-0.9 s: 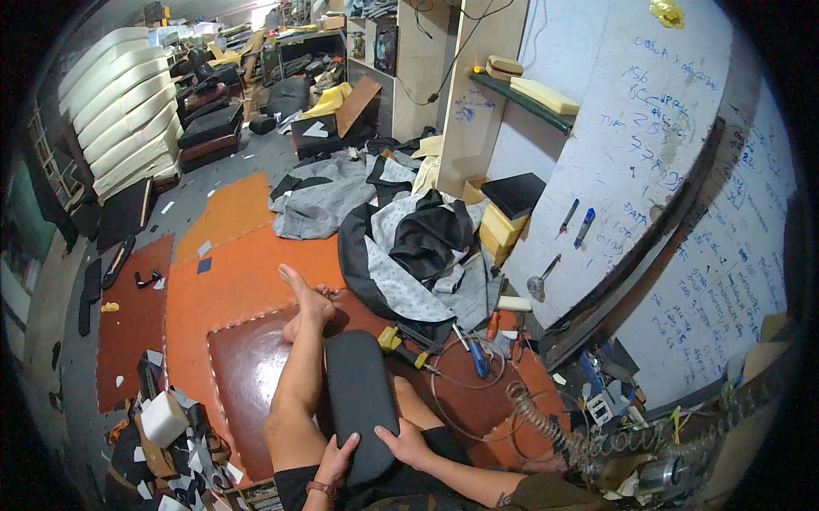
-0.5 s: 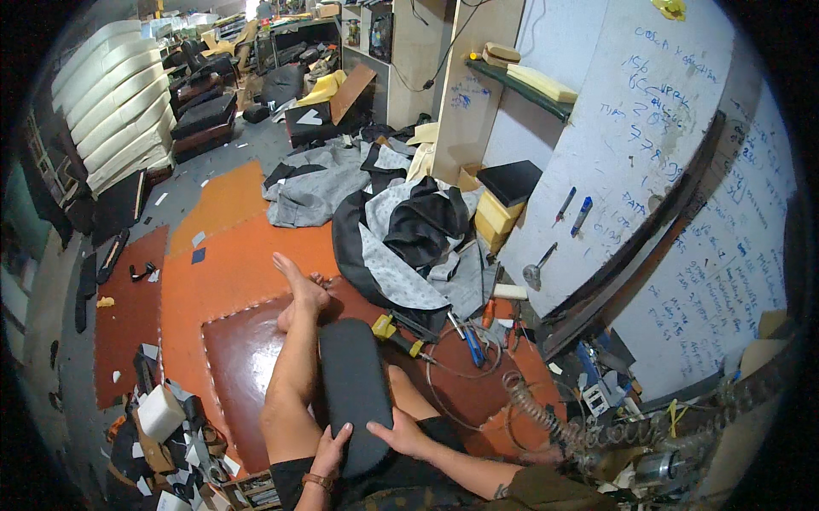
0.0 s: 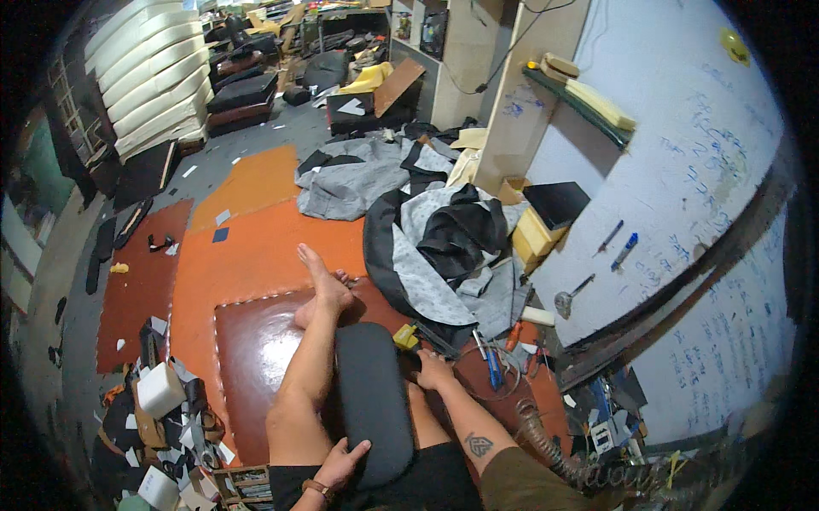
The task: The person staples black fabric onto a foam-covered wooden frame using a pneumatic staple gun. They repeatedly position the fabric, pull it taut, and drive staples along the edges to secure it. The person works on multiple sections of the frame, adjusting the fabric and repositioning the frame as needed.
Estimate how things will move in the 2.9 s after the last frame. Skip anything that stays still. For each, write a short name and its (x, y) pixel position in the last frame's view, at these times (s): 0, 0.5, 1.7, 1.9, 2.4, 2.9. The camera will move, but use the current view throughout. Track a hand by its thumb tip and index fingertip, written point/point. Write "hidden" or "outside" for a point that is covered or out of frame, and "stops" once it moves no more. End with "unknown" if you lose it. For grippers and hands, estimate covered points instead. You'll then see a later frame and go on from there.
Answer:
black upholstered oblong pad: (374, 402) (399, 384) hidden hidden hidden hidden
left hand: (368, 443)/(357, 442) (389, 436)/(367, 435) (257, 465)/(284, 460) (224, 470)/(241, 458) (235, 446)/(225, 435) (245, 386)/(248, 392)
right hand: (417, 372)/(423, 353) (431, 373)/(436, 361) (248, 418)/(251, 356) (216, 444)/(215, 377) (339, 475)/(356, 423) (399, 380)/(416, 342)

